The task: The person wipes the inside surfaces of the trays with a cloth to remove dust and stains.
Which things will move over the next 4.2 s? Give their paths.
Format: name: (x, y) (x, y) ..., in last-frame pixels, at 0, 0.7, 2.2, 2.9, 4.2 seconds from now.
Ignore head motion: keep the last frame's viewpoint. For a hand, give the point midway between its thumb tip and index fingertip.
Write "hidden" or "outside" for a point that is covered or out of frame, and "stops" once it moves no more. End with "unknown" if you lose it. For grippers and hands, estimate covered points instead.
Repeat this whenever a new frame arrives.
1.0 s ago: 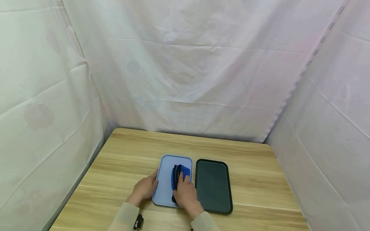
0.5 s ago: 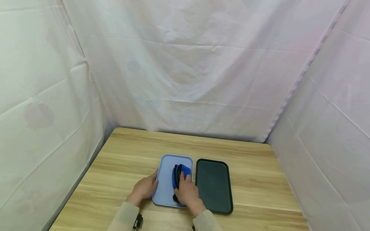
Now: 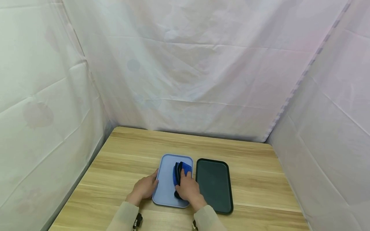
blue cloth with black trim: (182, 176) (183, 172) (181, 168) (177, 167) (172, 167)
right hand: (179, 178) (180, 174) (177, 170) (173, 169) (168, 169)

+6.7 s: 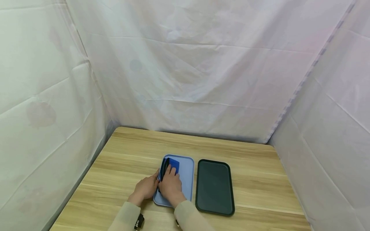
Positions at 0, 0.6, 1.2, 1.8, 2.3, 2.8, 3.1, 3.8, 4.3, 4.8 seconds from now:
blue cloth with black trim: (168, 172) (168, 175) (167, 178) (168, 179) (171, 180) (175, 180) (176, 180) (180, 180) stops
right hand: (164, 174) (164, 177) (163, 182) (164, 183) (167, 183) (171, 184) (173, 185) (177, 185) (179, 184) (179, 182)

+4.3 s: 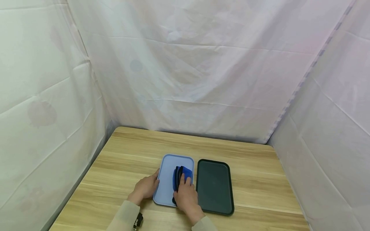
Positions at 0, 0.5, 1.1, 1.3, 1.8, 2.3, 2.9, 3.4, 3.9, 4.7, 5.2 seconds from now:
blue cloth with black trim: (182, 180) (182, 179) (183, 176) (183, 174) (184, 171) (184, 169) (183, 168) (183, 168) (186, 170) (203, 172) (211, 172)
left hand: (158, 176) (158, 176) (158, 176) (158, 176) (158, 177) (158, 176) (157, 175) (156, 175) (159, 176) (190, 190) (197, 197)
right hand: (178, 184) (179, 182) (180, 178) (180, 176) (180, 173) (180, 171) (180, 170) (181, 169) (185, 171) (203, 173) (212, 172)

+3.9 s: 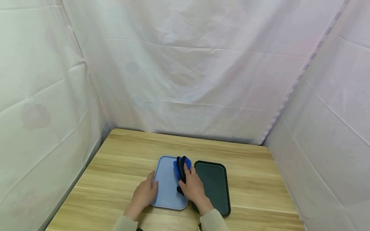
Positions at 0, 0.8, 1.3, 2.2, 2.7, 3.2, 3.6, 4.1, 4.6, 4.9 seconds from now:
blue cloth with black trim: (183, 171) (200, 173) (208, 173) (210, 174) (210, 174) (209, 174) (210, 174) (209, 174) (207, 174) (205, 173)
left hand: (155, 178) (186, 192) (193, 198) (194, 199) stops
right hand: (182, 172) (200, 174) (208, 173) (206, 174) (206, 173) (206, 173) (205, 173) (204, 173) (202, 173) (200, 173)

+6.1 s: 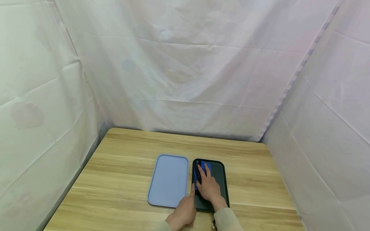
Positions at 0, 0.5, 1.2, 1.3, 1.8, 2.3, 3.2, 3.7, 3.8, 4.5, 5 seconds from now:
blue cloth with black trim: (202, 175) (202, 177) (202, 181) (202, 181) (203, 182) (204, 183) (212, 183) (214, 183) (214, 183) (213, 182) (213, 179)
right hand: (197, 175) (197, 179) (197, 183) (197, 183) (198, 184) (201, 184) (208, 184) (210, 184) (210, 184) (211, 183) (211, 180)

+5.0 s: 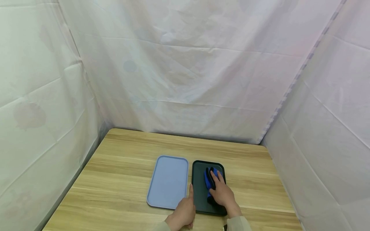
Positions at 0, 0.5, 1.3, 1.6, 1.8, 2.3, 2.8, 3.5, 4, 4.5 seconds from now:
blue cloth with black trim: (213, 181) (214, 177) (212, 174) (210, 174) (208, 174) (205, 173) (203, 174) (203, 177) (203, 180) (204, 182)
right hand: (210, 182) (210, 177) (208, 174) (206, 173) (204, 173) (200, 173) (198, 174) (197, 178) (197, 181) (197, 183)

